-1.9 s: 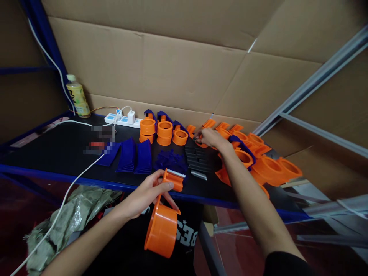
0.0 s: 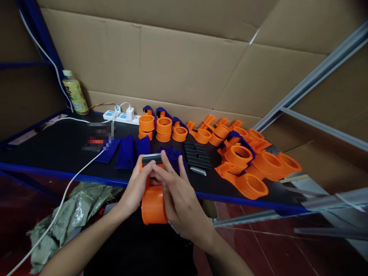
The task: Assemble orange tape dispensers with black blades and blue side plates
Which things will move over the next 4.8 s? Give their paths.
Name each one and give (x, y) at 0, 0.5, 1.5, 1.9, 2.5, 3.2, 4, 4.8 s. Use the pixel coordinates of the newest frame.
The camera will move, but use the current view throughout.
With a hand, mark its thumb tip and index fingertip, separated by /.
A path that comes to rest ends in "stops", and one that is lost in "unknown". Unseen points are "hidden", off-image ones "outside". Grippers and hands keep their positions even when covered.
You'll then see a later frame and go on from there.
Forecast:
orange tape dispenser: (153, 196) (148, 199) (152, 197) (151, 200) (149, 208) (146, 218) (146, 231) (160, 190)
black blade insert: (151, 160) (147, 156) (150, 160) (152, 161) (157, 164) (156, 169) (150, 187) hidden
small blue clip: hidden hidden (175, 159) (176, 163) (173, 169) (165, 177) (164, 196) hidden
left hand: (154, 160)/(154, 158) (146, 156)/(158, 163) (157, 157)/(159, 157) (159, 161)/(159, 159) (162, 164)/(164, 166) (162, 175)/(161, 172) (135, 193)/(157, 168) (155, 185)/(156, 158)
right hand: (169, 184)/(152, 165) (177, 168)/(171, 162) (177, 158)/(175, 158) (175, 164)/(177, 151) (174, 176)/(167, 157) (172, 183)/(165, 168) (163, 145)/(160, 139) (148, 141)/(150, 138)

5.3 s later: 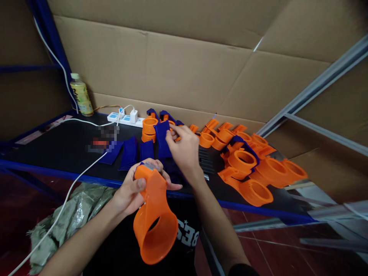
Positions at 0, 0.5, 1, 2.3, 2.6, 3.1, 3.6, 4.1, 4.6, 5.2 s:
orange tape dispenser: (154, 213) (162, 201) (164, 189) (165, 194) (161, 184) (163, 198) (161, 183) (201, 135) (183, 125) (182, 126)
blue side plate: (164, 140) (190, 187) (189, 186) (156, 183) (176, 188) (177, 207) (171, 182) (206, 121) (182, 117) (180, 117)
left hand: (148, 177)/(155, 168) (152, 162)/(158, 149) (151, 163)/(152, 140) (170, 181)/(159, 152) (177, 208)/(160, 153) (177, 236)/(169, 174) (167, 186)/(153, 155) (155, 164)/(152, 147) (176, 185)/(183, 171) (181, 191)/(188, 182)
right hand: (170, 131)/(168, 125) (198, 169)/(201, 174) (183, 188)/(192, 189) (170, 185)/(164, 160) (171, 197)/(167, 164) (177, 196)/(181, 182) (174, 185)/(171, 166) (198, 143)/(211, 123) (179, 125)/(187, 123) (179, 124)/(188, 117)

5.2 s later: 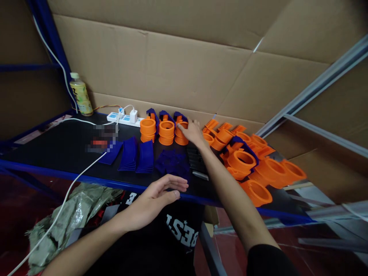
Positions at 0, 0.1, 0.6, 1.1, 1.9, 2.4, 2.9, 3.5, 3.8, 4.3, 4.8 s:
orange tape dispenser: (202, 140) (202, 140) (202, 140) (202, 140) (202, 140) (202, 140) (202, 140) (203, 136) (195, 139) (160, 195) (161, 203)
blue side plate: (180, 117) (180, 117) (181, 121) (183, 125) (187, 117) (183, 116) stops
left hand: (180, 192)/(188, 182) (181, 192)/(188, 182) (180, 191)/(188, 181) (181, 191)/(189, 186) (183, 192)/(191, 190) (184, 194)/(192, 192) (185, 196)/(193, 194) (185, 194)/(192, 193) (167, 172)/(168, 155) (169, 172)/(168, 165) (170, 170)/(174, 171)
right hand: (178, 124)/(188, 117) (179, 123)/(188, 117) (195, 117)/(195, 120) (181, 130)/(186, 127) (190, 124)/(192, 123) (189, 123)/(191, 125) (188, 122)/(190, 125) (198, 134)/(203, 129) (187, 148)/(195, 133) (198, 176)/(194, 176) (205, 177)/(203, 179)

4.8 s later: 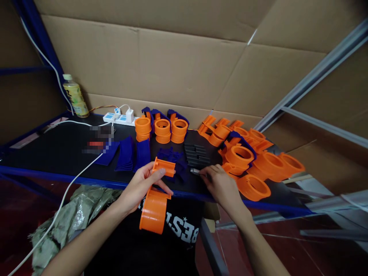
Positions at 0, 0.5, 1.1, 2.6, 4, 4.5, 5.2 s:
orange tape dispenser: (155, 201) (160, 208) (161, 212) (168, 206) (149, 200) (154, 203) (153, 207)
serrated metal blade: (195, 171) (182, 175) (172, 169) (164, 162) (149, 155) (153, 159) (156, 162)
black blade insert: hidden hidden hidden (166, 166) (149, 159) (153, 164) (156, 168)
small blue clip: hidden hidden hidden hidden (169, 146) (166, 160) (166, 170)
left hand: (166, 168)/(170, 169) (174, 177)/(173, 174) (172, 175)/(174, 174) (168, 170)/(167, 166) (153, 159)/(156, 161) (159, 163)/(156, 163) (162, 173)/(159, 168)
right hand: (203, 173)/(202, 176) (191, 176)/(188, 175) (186, 151)/(183, 150) (174, 170)/(164, 164) (168, 151)/(163, 140) (166, 162)/(164, 156) (166, 178)/(165, 160)

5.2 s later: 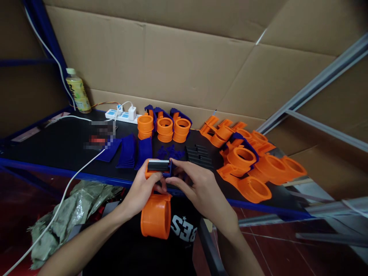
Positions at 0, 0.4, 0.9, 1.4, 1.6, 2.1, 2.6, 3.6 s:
orange tape dispenser: (156, 205) (177, 212) (169, 222) (152, 229) (150, 228) (143, 214) (160, 187) (165, 182)
serrated metal blade: (159, 160) (166, 160) (162, 174) hidden hidden hidden (152, 151) (147, 160)
black blade insert: (158, 166) (168, 166) (165, 181) hidden hidden hidden hidden hidden
small blue clip: (169, 169) (180, 170) (176, 185) hidden hidden hidden hidden hidden
blue side plate: (145, 150) (145, 150) (145, 150) (144, 152) (144, 152) (162, 137) (176, 170) (173, 177)
left hand: (164, 171)/(161, 166) (164, 175)/(170, 161) (159, 191)/(167, 167) (153, 169)/(179, 174) (153, 176)/(173, 176) (146, 158)/(168, 158) (143, 154)/(153, 140) (161, 173)/(157, 150)
right hand: (169, 177)/(168, 159) (179, 177)/(174, 155) (174, 146)/(167, 142) (148, 145)/(154, 138) (150, 144)/(155, 140) (167, 129)/(167, 128) (172, 170)/(181, 168) (168, 182)/(175, 178)

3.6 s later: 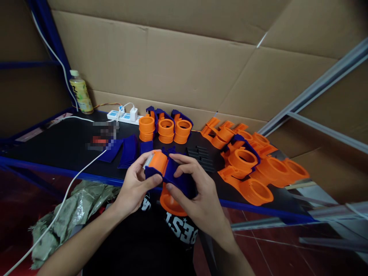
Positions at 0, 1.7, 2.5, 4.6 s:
orange tape dispenser: (167, 182) (211, 129) (196, 136) (197, 136)
blue side plate: (175, 177) (209, 116) (195, 128) (199, 128)
left hand: (162, 173)/(159, 151) (169, 176)/(173, 160) (186, 198)/(194, 195) (178, 184)/(182, 169)
right hand: (170, 183)/(177, 179) (206, 127)/(211, 125) (192, 133)/(195, 129) unknown

